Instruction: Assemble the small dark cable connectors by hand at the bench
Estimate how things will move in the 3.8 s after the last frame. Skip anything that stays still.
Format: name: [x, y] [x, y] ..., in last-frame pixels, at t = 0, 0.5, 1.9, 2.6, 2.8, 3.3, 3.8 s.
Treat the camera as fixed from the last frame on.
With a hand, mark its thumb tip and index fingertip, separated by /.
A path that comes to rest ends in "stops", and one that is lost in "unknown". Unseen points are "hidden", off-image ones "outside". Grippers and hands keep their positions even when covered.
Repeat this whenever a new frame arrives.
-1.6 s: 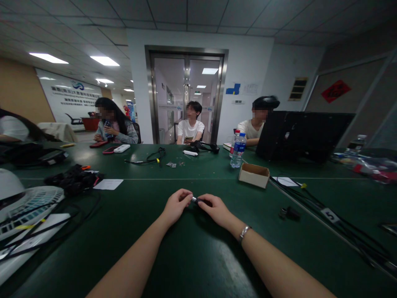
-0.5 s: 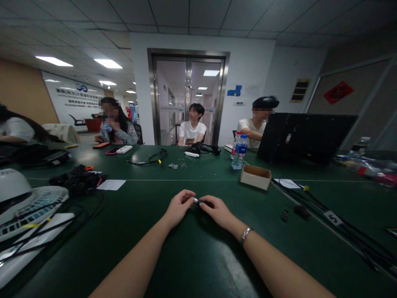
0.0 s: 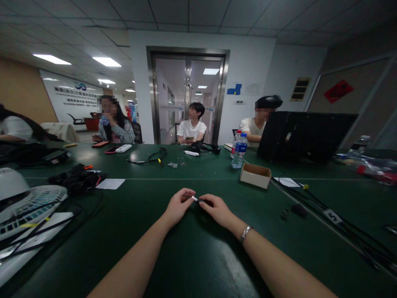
black adapter with silver plug: [201, 200] [201, 201] [200, 201] [202, 200] [202, 200] [198, 200] [185, 199]
left hand: [194, 199]/[194, 194] [193, 198]/[193, 193] [194, 200]/[194, 194] [197, 202]/[197, 196] [197, 201]/[197, 196] [198, 198]/[198, 196] [185, 188]/[190, 195]
right hand: [199, 203]/[197, 202] [200, 203]/[196, 202] [200, 204]/[196, 201] [199, 205]/[197, 197] [200, 204]/[194, 197] [197, 199]/[197, 187] [268, 196]/[268, 187]

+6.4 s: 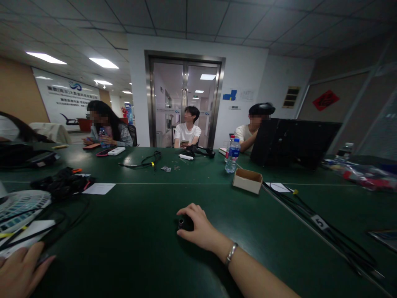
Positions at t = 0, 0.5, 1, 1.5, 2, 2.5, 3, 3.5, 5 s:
black adapter block: [187, 223] [187, 224] [191, 221] [196, 213] [194, 206] [192, 208] stops
small dark metal connector: [181, 223] [180, 223] [180, 224] [182, 213] [184, 208] stops
right hand: [179, 235]/[178, 216] [179, 234]/[177, 219] [189, 231]/[181, 212] [191, 217]/[187, 209] [192, 208]/[190, 202] [190, 210]/[188, 203] [189, 214]/[188, 203] [189, 208]/[188, 204] [190, 207]/[188, 204]

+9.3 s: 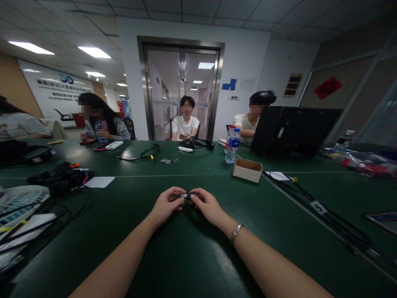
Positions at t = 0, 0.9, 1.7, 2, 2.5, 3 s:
right hand: [190, 196]/[189, 194] [190, 196]/[187, 197] [190, 198]/[188, 198] [190, 197]/[187, 197] [189, 198]/[186, 198] [187, 208]/[184, 195]

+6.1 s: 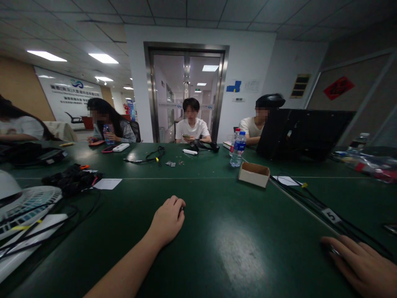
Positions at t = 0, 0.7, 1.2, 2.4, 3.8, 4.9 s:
black adapter with silver plug: [182, 209] [191, 209] [197, 212] [208, 201] [202, 208] [200, 205]
black adapter block: [333, 251] [356, 261] stops
left hand: [183, 212]/[187, 207] [193, 214]/[196, 199] [193, 221]/[196, 205] [197, 212]/[201, 210] [194, 204]/[195, 204] [191, 199]/[190, 204]
right hand: [329, 254]/[319, 244] [229, 220]/[224, 215] [193, 213]/[187, 209] [206, 199]/[205, 192] [198, 211]/[195, 205] [198, 209]/[196, 203]

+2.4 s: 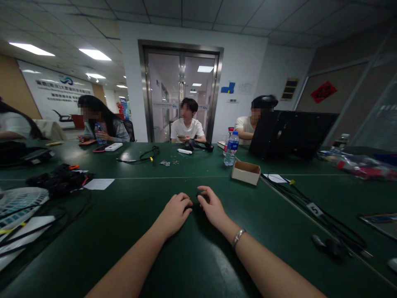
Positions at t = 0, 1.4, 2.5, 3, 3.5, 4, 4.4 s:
black adapter with silver plug: [202, 199] [195, 205] [193, 203] stops
left hand: [191, 210]/[194, 208] [187, 202]/[188, 202] [185, 197]/[184, 202] [187, 203]/[186, 198] [184, 198]/[184, 197] [185, 198]/[185, 204] [186, 201]/[187, 200]
right hand: [200, 197]/[198, 190] [191, 209]/[189, 203] [191, 207]/[190, 201] stops

